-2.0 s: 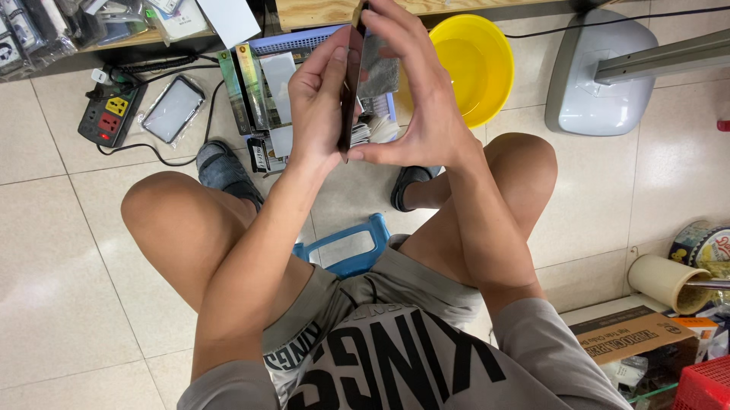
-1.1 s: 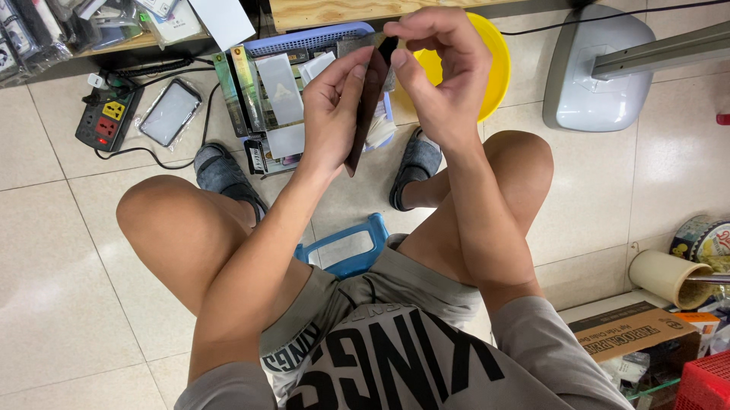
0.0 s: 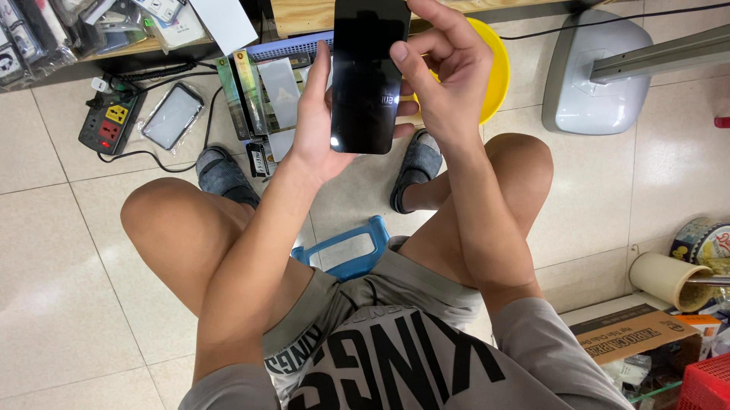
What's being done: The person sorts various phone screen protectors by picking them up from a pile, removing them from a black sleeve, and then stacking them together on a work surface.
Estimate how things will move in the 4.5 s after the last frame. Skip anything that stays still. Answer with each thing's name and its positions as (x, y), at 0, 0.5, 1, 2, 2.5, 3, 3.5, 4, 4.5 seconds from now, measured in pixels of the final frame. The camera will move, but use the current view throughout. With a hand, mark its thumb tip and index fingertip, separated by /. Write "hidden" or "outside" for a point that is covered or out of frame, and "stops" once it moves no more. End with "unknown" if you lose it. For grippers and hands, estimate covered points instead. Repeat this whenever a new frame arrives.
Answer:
black glass screen protector: (368, 73) (358, 70) (366, 75) (384, 98) (388, 107) (389, 100) (348, 66) (363, 69) (369, 74)
left hand: (319, 45)/(403, 63) (319, 46)/(387, 55) (331, 49)/(396, 63) (358, 68)/(413, 94) (368, 72)/(415, 102) (372, 68)/(420, 106) (326, 48)/(369, 53) (343, 65)/(381, 72) (347, 66)/(383, 73)
right hand: (397, 45)/(413, 5) (344, 153)/(382, 4) (349, 126)/(393, 7) (425, 30)/(439, 7) (364, 67)/(380, 38) (426, 23)/(412, 5) (323, 154)/(360, 13) (335, 159)/(360, 18) (347, 91)/(377, 2)

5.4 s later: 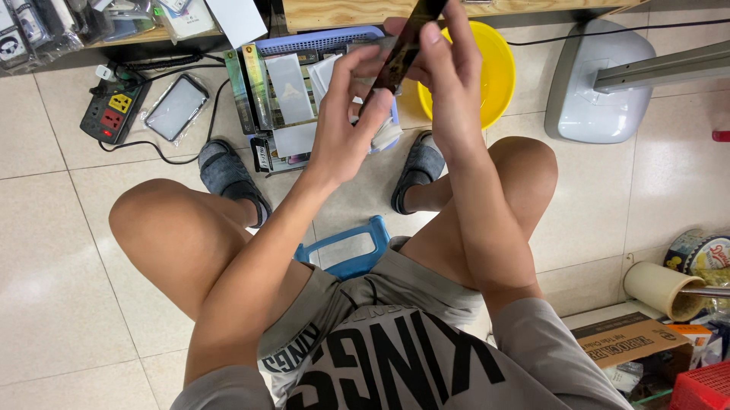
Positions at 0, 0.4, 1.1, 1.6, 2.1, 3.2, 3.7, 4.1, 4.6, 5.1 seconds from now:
black glass screen protector: (404, 52) (415, 58) (440, 48) (434, 48) (441, 47) (465, 57) (445, 59) (424, 69) (399, 93) (367, 94)
white translucent sleeve: (295, 139) (295, 139) (304, 142) (308, 147) (328, 132) (378, 160) (374, 166) (382, 179) (382, 180) (364, 165)
left hand: (386, 91)/(379, 52) (408, 142)/(374, 57) (334, 161)/(328, 136) (308, 173)/(315, 157) (319, 135)/(319, 127) (394, 132)/(390, 121) (389, 136)/(384, 134) (397, 146)/(380, 159) (391, 137)/(376, 156) (372, 113)/(372, 122)
right hand: (424, 28)/(417, 24) (457, 13)/(409, 11) (489, 9)/outside (477, 11)/(415, 1) (492, 2)/outside (538, 17)/outside (508, 18)/(410, 13) (483, 33)/(382, 31) (453, 49)/(409, 14) (443, 63)/(363, 84)

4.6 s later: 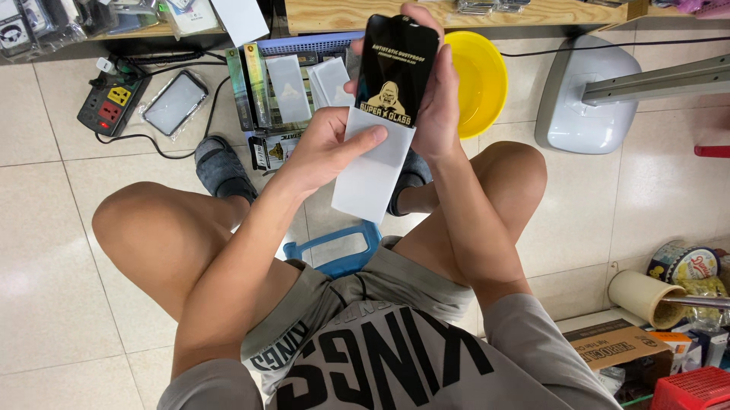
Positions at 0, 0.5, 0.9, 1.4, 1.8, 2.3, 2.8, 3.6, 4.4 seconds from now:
black glass screen protector: (392, 89) (362, 89) hidden hidden hidden hidden hidden hidden hidden
white translucent sleeve: (373, 166) (357, 150) (348, 150) (338, 128) (338, 120) (322, 99) (262, 82) (317, 54) (320, 82)
left hand: (384, 131)/(369, 150) (366, 108)/(366, 117) (362, 105)/(350, 123) (357, 102)/(353, 115) (353, 98)/(349, 107) (313, 67)/(317, 55) (263, 58)/(257, 43) (314, 87)/(310, 74) (415, 152)/(409, 143)
right hand: (444, 49)/(403, 15) (434, 61)/(359, 79) (405, 74)/(349, 98) (338, 113)/(350, 95) (342, 109)/(351, 92) (314, 126)/(343, 40) (281, 117)/(282, 59) (318, 60)/(337, 40) (318, 116)/(336, 79)

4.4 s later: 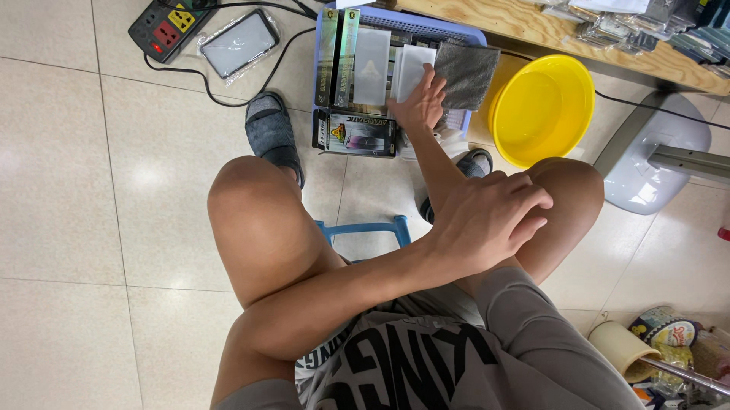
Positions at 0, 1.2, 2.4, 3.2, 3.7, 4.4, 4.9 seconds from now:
white translucent sleeve: (371, 67) (372, 63) (391, 36) (520, 136) (554, 131) (541, 130) (549, 155)
black glass screen protector: hidden hidden hidden hidden (565, 17) (560, 3) (582, 26)
left hand: (540, 215)/(539, 205) (531, 223)/(533, 216) (533, 193)/(539, 173) (503, 81)/(507, 93) (551, 97)/(549, 103) (541, 91)/(533, 80) (544, 108)/(538, 83)
right hand: (389, 103)/(424, 69) (361, 97)/(390, 70) (385, 47)/(397, 41) (455, 195)/(483, 144) (485, 161)/(504, 150) (473, 186)/(473, 162) (523, 153)/(511, 152)

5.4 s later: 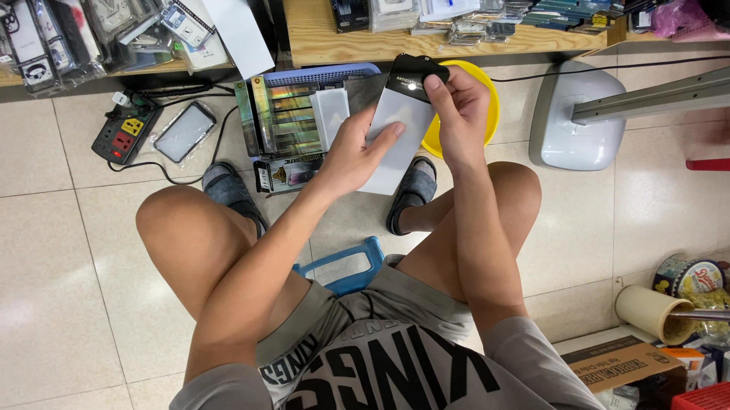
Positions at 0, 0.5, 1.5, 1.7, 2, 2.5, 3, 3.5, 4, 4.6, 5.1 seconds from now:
white translucent sleeve: (391, 142) (377, 151) (384, 160) (384, 159) (383, 158) (384, 161) (382, 154) (374, 149) (370, 114) (377, 127) (387, 147)
black glass screen protector: (414, 82) (468, 71) (420, 106) (420, 111) (418, 112) (419, 111) (388, 81) (382, 85) (349, 97) (363, 110) (375, 126)
left hand: (404, 123)/(408, 103) (379, 135)/(380, 100) (392, 124)/(375, 143) (394, 124)/(391, 138) (392, 124)/(404, 117) (393, 126)/(401, 130) (363, 92)/(380, 101) (358, 91)/(359, 118) (327, 74)/(349, 92) (347, 86)/(352, 120) (365, 99)/(378, 127)
right hand: (430, 78)/(427, 91) (522, 53)/(504, 47) (397, 87)/(435, 52) (414, 78)/(443, 67) (436, 64)/(440, 70) (474, 52)/(442, 66) (432, 66)/(424, 56) (405, 87)/(421, 59) (356, 152)/(376, 75) (359, 147)/(389, 60) (389, 93)/(392, 64)

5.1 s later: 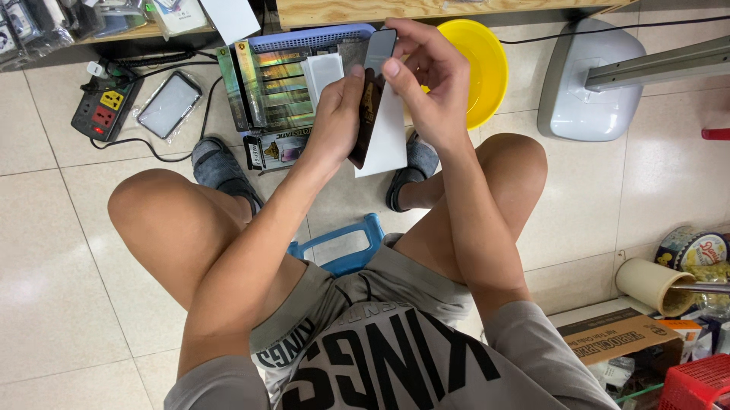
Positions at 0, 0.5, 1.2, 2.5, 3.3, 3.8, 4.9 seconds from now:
white translucent sleeve: (384, 123) (393, 131) (379, 118) (367, 22) (348, 18) (360, 25) (295, 15)
black glass screen protector: (371, 100) (381, 105) (361, 98) (368, 101) (357, 98) (363, 93) (352, 64)
left hand: (359, 68)/(374, 101) (374, 82)/(387, 114) (357, 72)/(360, 108) (353, 116)/(382, 50) (363, 108)/(362, 51) (362, 113)/(371, 64) (341, 53)/(334, 23)
right hand: (385, 62)/(388, 26) (413, 37)/(401, 47) (351, 132)/(373, 26) (368, 142)/(384, 13) (348, 151)/(349, 63) (362, 104)/(357, 71) (394, 101)/(399, 85)

